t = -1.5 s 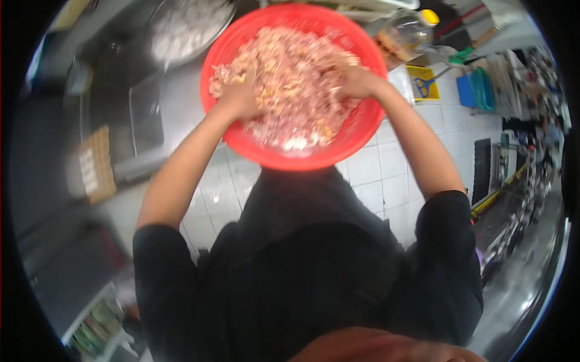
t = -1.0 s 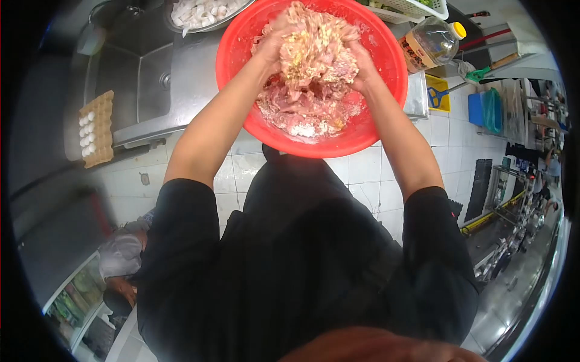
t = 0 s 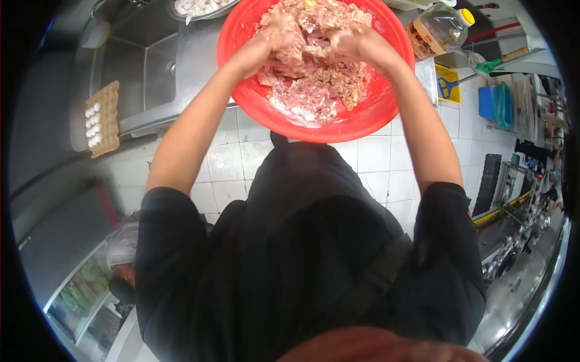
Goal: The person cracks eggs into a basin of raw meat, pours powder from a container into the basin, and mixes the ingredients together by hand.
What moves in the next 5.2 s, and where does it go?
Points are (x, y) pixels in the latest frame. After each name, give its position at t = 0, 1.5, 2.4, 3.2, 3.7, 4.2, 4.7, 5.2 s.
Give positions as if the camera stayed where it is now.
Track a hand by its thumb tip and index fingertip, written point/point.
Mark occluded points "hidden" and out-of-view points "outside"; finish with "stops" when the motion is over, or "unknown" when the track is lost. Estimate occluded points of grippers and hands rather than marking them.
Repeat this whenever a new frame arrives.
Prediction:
raw meat mixture: (314, 56) (309, 57) (320, 60) (328, 57) (314, 59) (324, 68) (315, 54) (317, 39)
left hand: (293, 36)/(296, 36) (286, 63)/(273, 34) (308, 74)/(292, 42) (306, 46)/(303, 35) (301, 18)/(301, 16) (302, 85)/(302, 72) (288, 14)/(274, 14) outside/(316, 11)
right hand: (337, 34)/(333, 33) (286, 122)/(270, 114) (304, 36)/(299, 28) (330, 33)/(347, 36) (327, 15)/(323, 4) (332, 74)/(328, 62) (360, 38)/(358, 39) outside

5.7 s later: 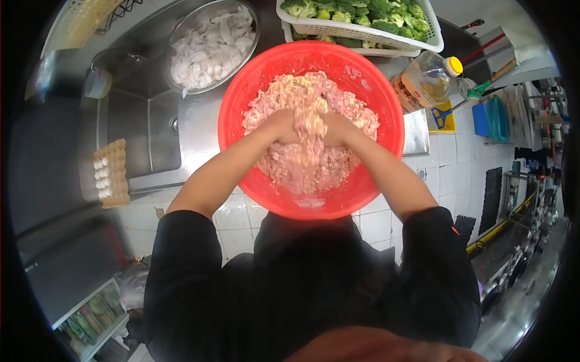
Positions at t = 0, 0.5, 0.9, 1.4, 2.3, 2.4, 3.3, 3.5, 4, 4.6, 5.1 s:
raw meat mixture: (309, 129) (309, 130) (310, 115) (309, 128) (312, 119) (312, 126) (307, 137) (306, 135) (303, 137) (306, 133) (299, 147)
left hand: (301, 143)/(299, 128) (301, 86)/(290, 81) (307, 78)/(309, 77) (294, 130)/(294, 117) (308, 67)/(314, 74) (315, 94)/(318, 92) (280, 131)/(269, 111) (289, 103)/(297, 105) (289, 136)/(293, 126) (272, 165)/(260, 151) (297, 160)/(285, 157)
right hand: (317, 139)/(314, 122) (345, 99)/(346, 94) (339, 87)/(329, 84) (315, 124)/(315, 116) (337, 78)/(327, 66) (344, 97)/(333, 87) (345, 156)/(345, 150) (326, 124)/(319, 128) (328, 149)/(324, 135) (354, 174)/(354, 156) (292, 176)/(284, 188)

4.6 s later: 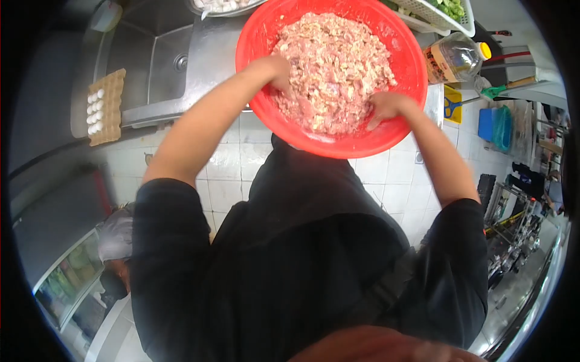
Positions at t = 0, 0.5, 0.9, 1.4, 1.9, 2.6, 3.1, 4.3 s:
raw meat mixture: (331, 72) (323, 82) (325, 54) (337, 56) (343, 56) (345, 58) (340, 65) (339, 66)
left hand: (289, 98)/(277, 83) (321, 92)/(303, 93) (325, 54)/(314, 20) (318, 43)/(318, 36) (311, 44)/(310, 40) (332, 76)/(335, 52) (334, 41)/(327, 30) (302, 58)/(324, 40)
right hand: (374, 123)/(373, 107) (312, 110)/(298, 123) (393, 52)/(357, 53) (314, 131)/(305, 100) (308, 105)/(304, 102) (353, 79)/(349, 43) (362, 57)/(366, 54) (336, 135)/(336, 135)

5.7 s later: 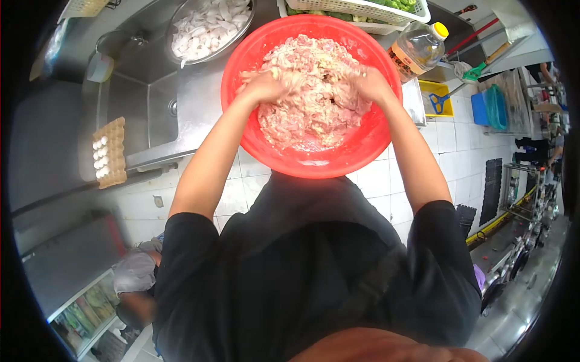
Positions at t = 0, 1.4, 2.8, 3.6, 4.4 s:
left hand: (292, 89)/(284, 79) (303, 77)/(294, 39) (287, 70)/(276, 67) (298, 107)/(302, 89) (293, 78)/(267, 74)
right hand: (348, 76)/(352, 74) (317, 70)/(318, 39) (338, 78)/(344, 72) (324, 108)/(312, 90) (328, 77)/(333, 69)

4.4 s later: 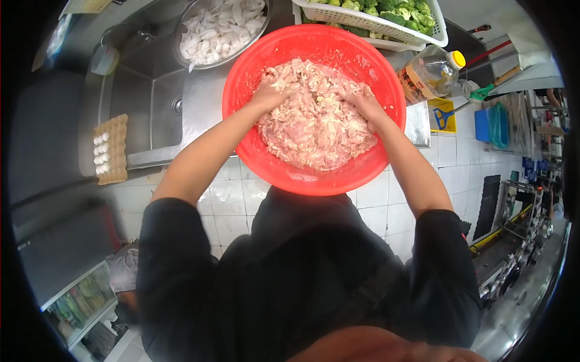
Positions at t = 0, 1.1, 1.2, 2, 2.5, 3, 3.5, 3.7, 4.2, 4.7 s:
raw meat mixture: (315, 115) (315, 107) (315, 109) (318, 98) (311, 110) (312, 109) (317, 98) (314, 121) (314, 110) (317, 100)
left hand: (304, 96)/(278, 86) (301, 112)/(306, 106) (299, 116)/(305, 104) (332, 47)/(334, 40) (305, 130)/(307, 116) (299, 65)/(289, 69) (314, 86)/(323, 66) (298, 149)/(307, 131) (303, 121)/(304, 90) (316, 52)/(313, 54)
right hand: (340, 97)/(345, 87) (317, 127)/(319, 118) (328, 118)/(326, 108) (340, 62)/(333, 62) (319, 125)/(317, 114) (345, 81)/(346, 83) (343, 87)/(332, 72) (337, 147)/(326, 130) (345, 101)/(343, 82) (329, 60)/(322, 62)

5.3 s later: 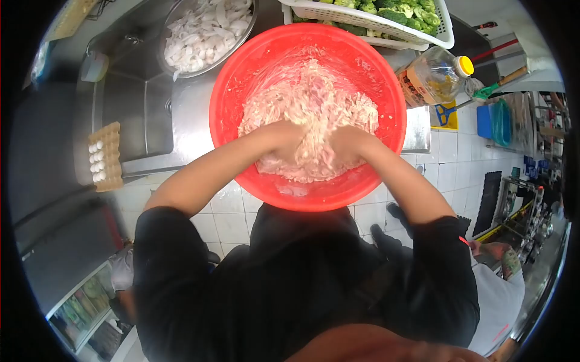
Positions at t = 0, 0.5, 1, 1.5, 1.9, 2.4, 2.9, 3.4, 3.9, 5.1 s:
raw meat mixture: (309, 125) (309, 122) (308, 115) (302, 128) (304, 127) (306, 106) (304, 130) (307, 127) (308, 112) (303, 124)
left hand: (296, 159)/(300, 139) (271, 130)/(263, 99) (317, 53)/(320, 49) (285, 157)/(296, 142) (281, 143)/(280, 108) (296, 54)/(302, 53) (292, 151)/(299, 130) (276, 139)/(269, 104) (312, 63)/(308, 50) (279, 99)/(269, 91)
right hand: (331, 160)/(330, 148) (348, 132)/(352, 105) (321, 66)/(315, 56) (328, 160)/(330, 149) (336, 132)/(330, 106) (318, 71)/(316, 56) (337, 161)/(321, 135) (345, 139)/(345, 111) (321, 66)/(314, 66) (347, 113)/(345, 113)

